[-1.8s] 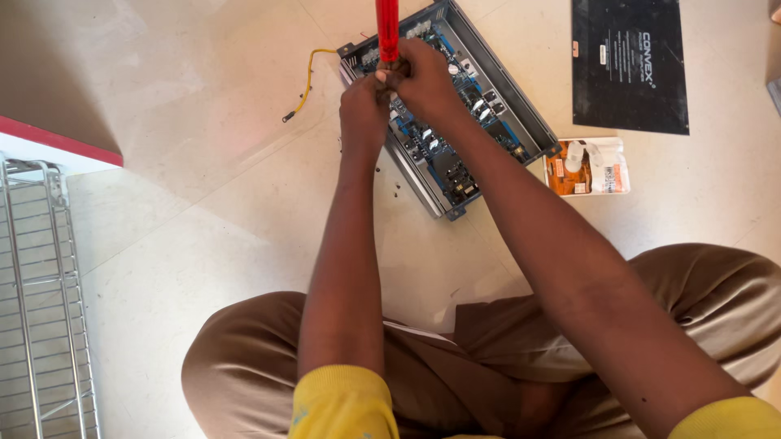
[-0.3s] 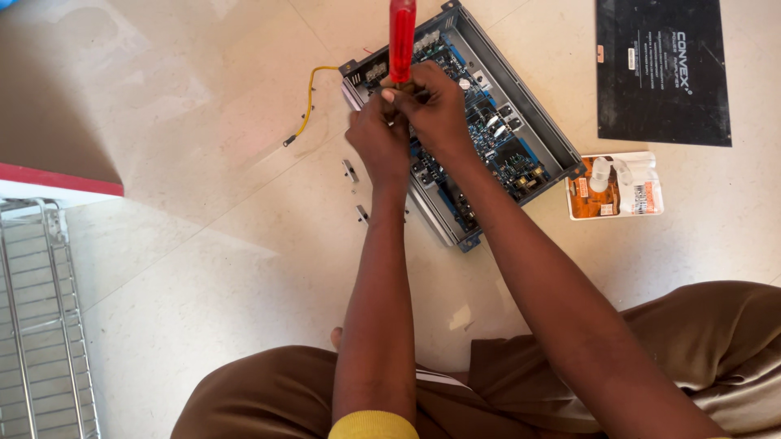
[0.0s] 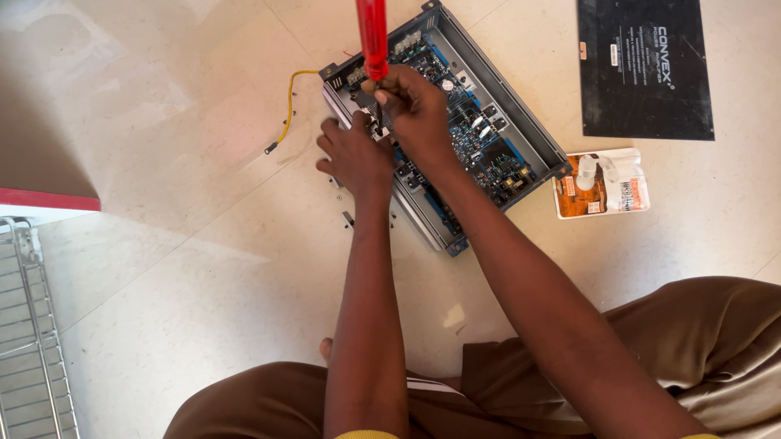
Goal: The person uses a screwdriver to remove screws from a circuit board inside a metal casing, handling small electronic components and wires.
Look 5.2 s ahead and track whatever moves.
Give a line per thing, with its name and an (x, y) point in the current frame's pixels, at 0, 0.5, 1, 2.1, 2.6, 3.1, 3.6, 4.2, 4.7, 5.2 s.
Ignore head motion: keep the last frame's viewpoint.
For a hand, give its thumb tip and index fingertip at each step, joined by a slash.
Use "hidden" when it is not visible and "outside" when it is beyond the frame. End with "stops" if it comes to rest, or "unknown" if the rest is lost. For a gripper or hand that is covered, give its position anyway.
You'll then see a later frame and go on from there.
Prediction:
red-handled screwdriver: (376, 67) (366, 66) (367, 58) (447, 29) (532, 50) (580, 64) (576, 48) (581, 75) (589, 99) (584, 106)
open amplifier casing with circuit board: (447, 128) (447, 128) (447, 128) (447, 128) (447, 128) (447, 128) (447, 128) (447, 128) (447, 128) (434, 148)
small metal clamp with screw: hidden hidden hidden hidden hidden hidden hidden (342, 182) (348, 207) (355, 232)
left hand: (382, 144)/(365, 120) (379, 134)/(370, 122) (381, 130)/(372, 124) (370, 124)/(356, 125) (371, 153)/(356, 133) (366, 155)/(355, 143) (358, 150)/(357, 147) (361, 195)/(359, 193) (371, 223)/(359, 217) (405, 219)/(377, 208)
right hand: (375, 92)/(371, 72) (372, 96)/(368, 83) (369, 97)/(356, 74) (444, 42)/(450, 31) (518, 55)/(520, 46) (585, 44)/(579, 44) (562, 52)/(560, 54) (584, 53)/(567, 61) (601, 60)/(589, 68) (603, 56)/(590, 73)

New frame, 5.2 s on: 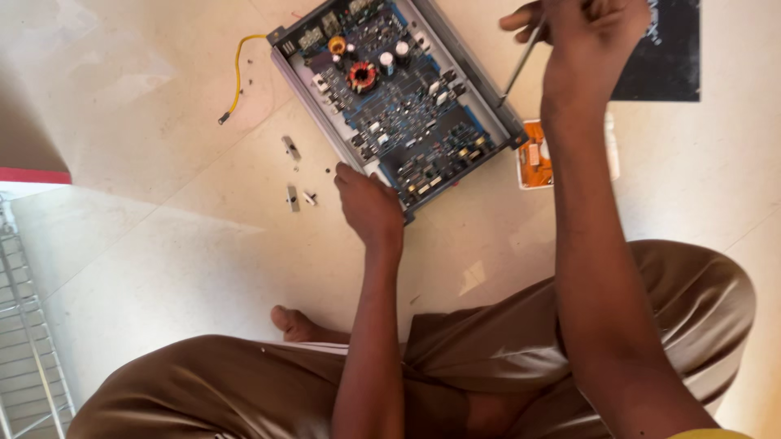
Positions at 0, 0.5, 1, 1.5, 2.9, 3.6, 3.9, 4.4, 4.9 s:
red-handled screwdriver: (535, 37) outside outside outside (497, 4) outside (489, 12) (488, 22) (491, 24)
open amplifier casing with circuit board: (395, 98) (420, 123) (420, 131) stops
left hand: (375, 175)/(345, 165) (372, 204)/(351, 190) (408, 145)/(394, 114) (467, 82)/(476, 63) (466, 80)/(473, 67) (470, 80)/(477, 68) (471, 86)/(477, 73) (479, 85)/(483, 74) (486, 74)/(479, 68)
right hand: outside outside (465, 26)/(471, 17) (476, 17)/(491, 16) (472, 28)/(485, 18) outside outside outside/(495, 14) outside

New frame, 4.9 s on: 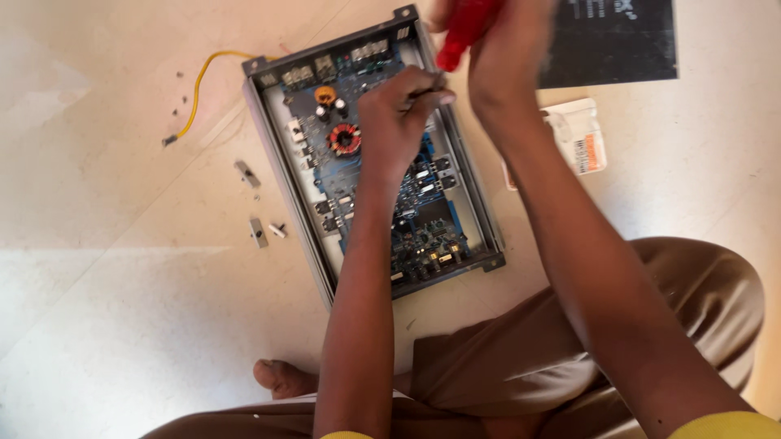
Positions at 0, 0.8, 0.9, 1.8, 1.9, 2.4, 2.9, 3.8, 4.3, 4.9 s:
red-handled screwdriver: (453, 51) (457, 63) (456, 62) (443, 51) (455, 58) (446, 62) (448, 68) (460, 59) (520, 44) (357, 62)
small metal clamp with screw: (430, 111) (430, 111) (430, 111) (430, 111) (430, 111) (430, 111) (430, 111) (423, 104) (420, 100) (333, 160)
left hand: (445, 91)/(438, 84) (443, 99)/(448, 77) (437, 98)/(442, 80) (431, 89)/(422, 93) (439, 89)/(420, 97) (427, 138)/(414, 95) (425, 131)/(412, 96) (426, 129)/(414, 109) (412, 109)/(408, 96) (225, 165)/(221, 157)
right hand: outside/(463, 10) (438, 84)/(457, 71) (443, 84)/(455, 68) (427, 87)/(435, 62) (429, 85)/(441, 63) (428, 85)/(442, 72) (425, 92)/(442, 72) (433, 75)/(449, 59) (474, 58)/(492, 26) (333, 87)/(335, 72)

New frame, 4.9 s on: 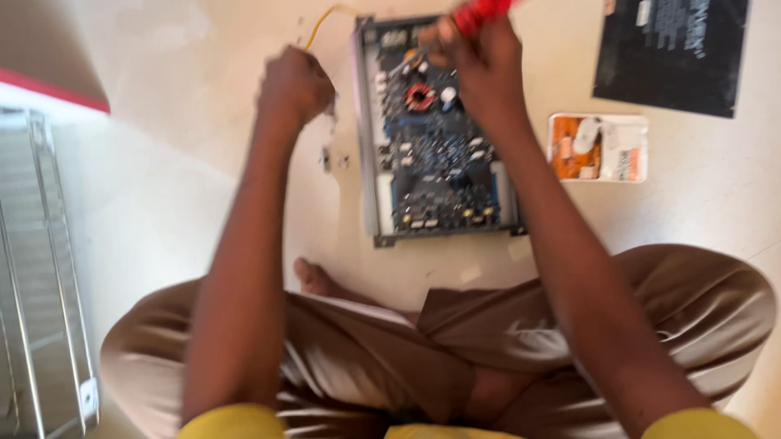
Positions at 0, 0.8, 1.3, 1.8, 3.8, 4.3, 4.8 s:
red-handled screwdriver: (469, 19) (373, 15) (372, 19) (349, 21) hidden hidden (369, 21)
small metal clamp with screw: (415, 114) (329, 149) stops
left hand: (325, 95)/(323, 88) (366, 111)/(369, 76) (363, 98)/(360, 67) (385, 82)/(379, 74) (388, 112)/(368, 93) (383, 108)/(365, 94) (381, 104)/(362, 94)
right hand: (446, 33)/(448, 26) (354, 23)/(363, 11) (351, 31)/(371, 15) outside unknown

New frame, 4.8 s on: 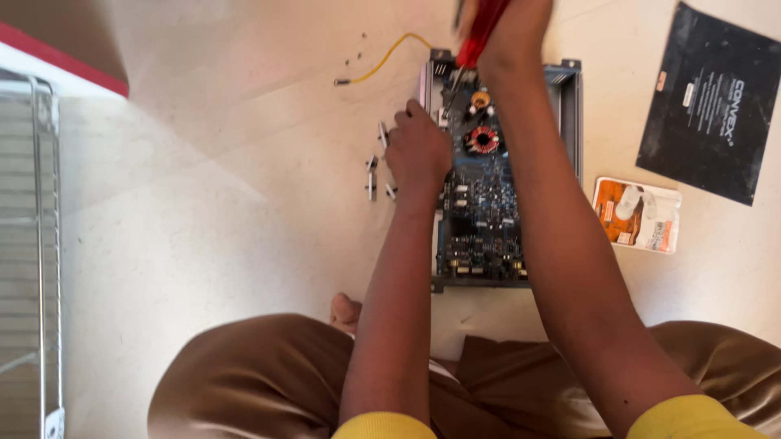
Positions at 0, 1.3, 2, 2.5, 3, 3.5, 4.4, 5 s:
red-handled screwdriver: (471, 51) (513, 54) (460, 64) (479, 72) (491, 52) (480, 60) (474, 61) (641, 41)
left hand: (434, 131)/(416, 115) (445, 118)/(446, 108) (441, 122)/(446, 104) (445, 131)/(442, 107) (444, 127)/(441, 103) (443, 127)/(441, 104) (442, 127)/(440, 104) (450, 122)/(437, 107)
right hand: outside (477, 84)/(490, 62) (452, 81)/(464, 74) (455, 82)/(472, 68) (472, 68)/(481, 64) (461, 73)/(474, 56) (453, 77)/(472, 75) (689, 21)/(700, 34)

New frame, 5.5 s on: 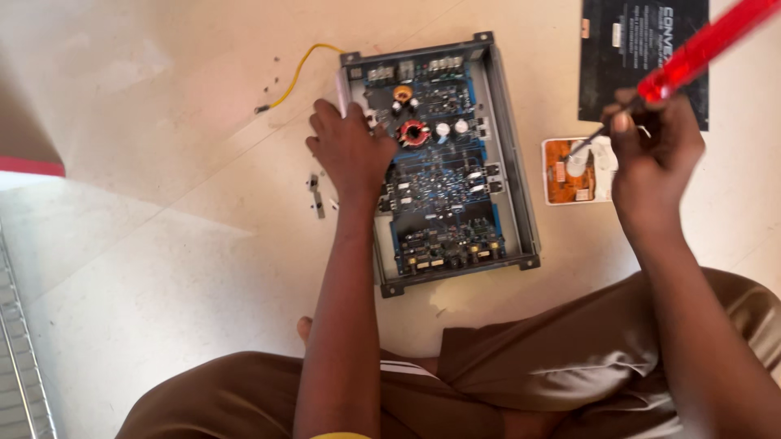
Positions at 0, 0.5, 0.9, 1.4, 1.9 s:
red-handled screwdriver: (661, 83) (656, 67) (604, 80) (551, 91) (521, 121)
left hand: (379, 132)/(361, 126) (376, 135)/(362, 116) stops
right hand: (620, 117)/(631, 106) (618, 102)/(627, 97) (574, 108)/(587, 107) (544, 127)/(551, 119) (526, 151)/(531, 145)

